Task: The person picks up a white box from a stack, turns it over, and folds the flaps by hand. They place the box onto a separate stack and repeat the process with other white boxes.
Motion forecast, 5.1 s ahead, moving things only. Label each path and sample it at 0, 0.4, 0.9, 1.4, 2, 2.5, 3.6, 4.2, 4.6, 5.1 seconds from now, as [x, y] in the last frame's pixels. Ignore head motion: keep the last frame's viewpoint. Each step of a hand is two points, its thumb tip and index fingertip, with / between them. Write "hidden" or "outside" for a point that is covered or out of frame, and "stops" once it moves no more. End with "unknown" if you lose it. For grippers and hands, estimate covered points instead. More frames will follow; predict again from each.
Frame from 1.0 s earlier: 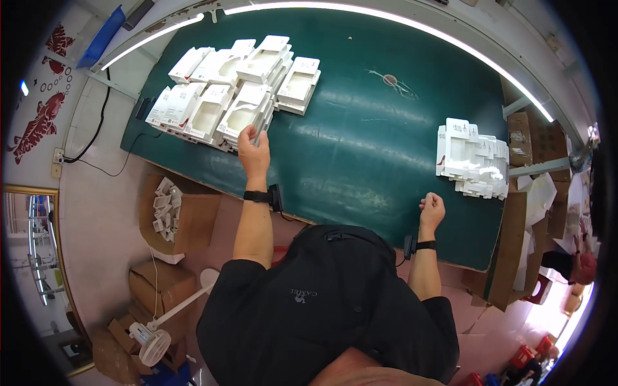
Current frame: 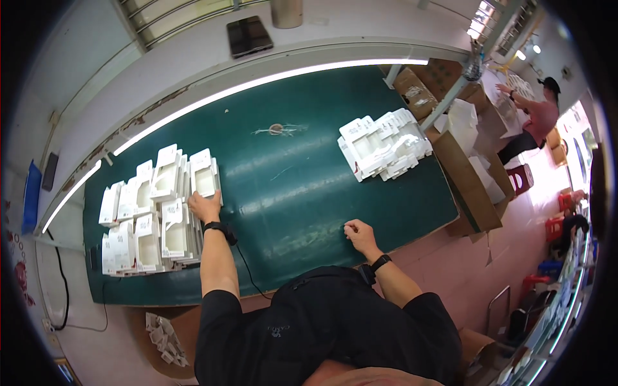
white windowed packaging box: [203, 175] [208, 179] [290, 194] [282, 208] [270, 207] stops
left hand: [216, 193]/[195, 193] [218, 198]/[197, 197] [287, 227]/[262, 209] [266, 219]/[266, 209] [256, 220]/[261, 212] [249, 218]/[259, 208] [255, 218]/[271, 207] [256, 219]/[272, 209] [262, 217]/[274, 210] [255, 214]/[263, 203]
right hand: [347, 226]/[347, 225] [336, 222]/[336, 221] [285, 220]/[290, 209] [295, 227]/[291, 212] [286, 227]/[284, 207] [283, 235]/[283, 202] [283, 227]/[281, 210] [284, 225]/[280, 214] [286, 226]/[288, 206] [287, 220]/[291, 190]

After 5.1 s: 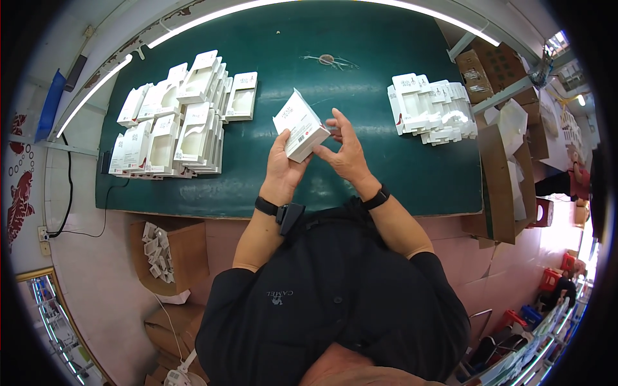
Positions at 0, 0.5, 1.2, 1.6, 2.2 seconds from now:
right hand: [318, 144]/[332, 113] [316, 146]/[324, 120] [318, 147]/[320, 122] [321, 141]/[325, 118] [328, 133]/[329, 120]

